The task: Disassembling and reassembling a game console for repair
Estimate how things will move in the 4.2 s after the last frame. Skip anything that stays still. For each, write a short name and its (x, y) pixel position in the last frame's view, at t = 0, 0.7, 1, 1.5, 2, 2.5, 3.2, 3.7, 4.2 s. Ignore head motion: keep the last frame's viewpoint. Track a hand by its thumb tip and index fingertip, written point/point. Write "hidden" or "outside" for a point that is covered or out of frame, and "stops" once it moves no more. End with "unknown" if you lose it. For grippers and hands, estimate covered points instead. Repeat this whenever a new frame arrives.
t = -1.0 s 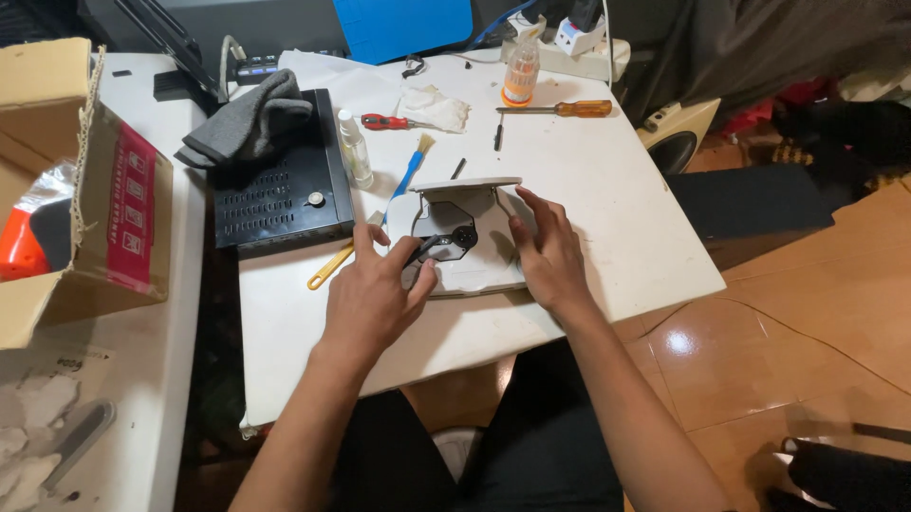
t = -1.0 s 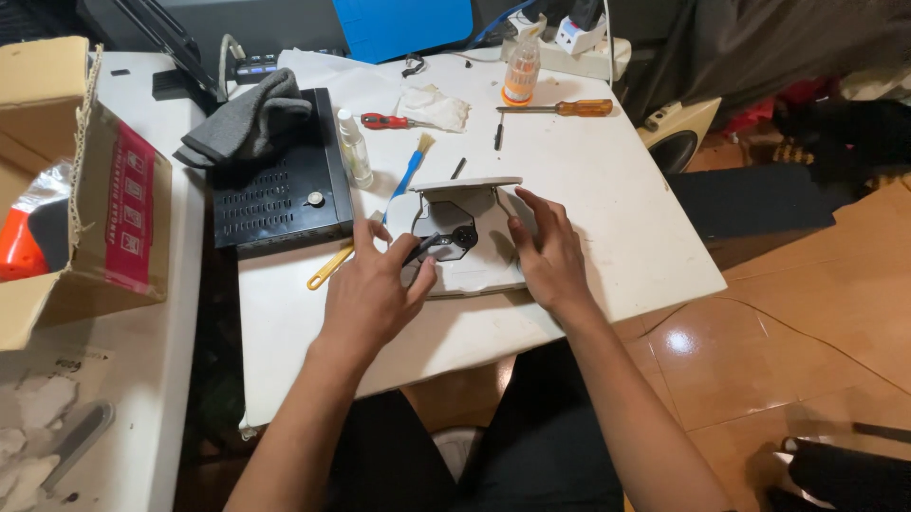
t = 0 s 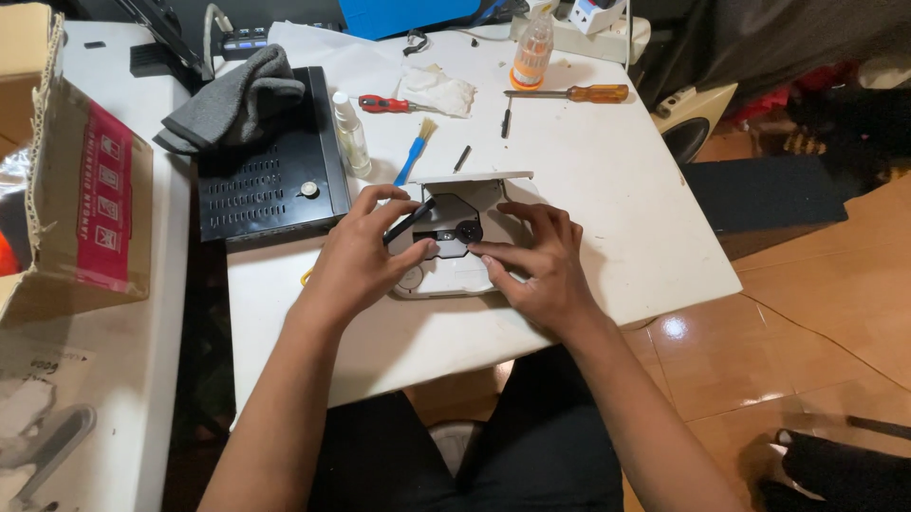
gray PlayStation console: (461, 245) (457, 242) (465, 249) (467, 248) (451, 245) (459, 227) (483, 213) (484, 221) (484, 221)
slim black screwdriver: (407, 222) (406, 219) (401, 245) (386, 238) (374, 221) (369, 206) (380, 228) stops
left hand: (424, 246)/(417, 209) (414, 230)/(411, 210) (405, 249)/(428, 201) (366, 254)/(404, 221) (375, 240)/(379, 231) (387, 240)/(395, 219) (411, 300)/(432, 277) (402, 304)/(420, 288) (408, 308)/(422, 295)
right hand: (487, 258)/(473, 249) (487, 256)/(513, 201) (546, 226)/(530, 195) (526, 229)/(531, 221) (513, 256)/(494, 242) (473, 276)/(492, 217) (479, 254)/(482, 220) (480, 315)/(464, 302) (701, 428)/(668, 384)

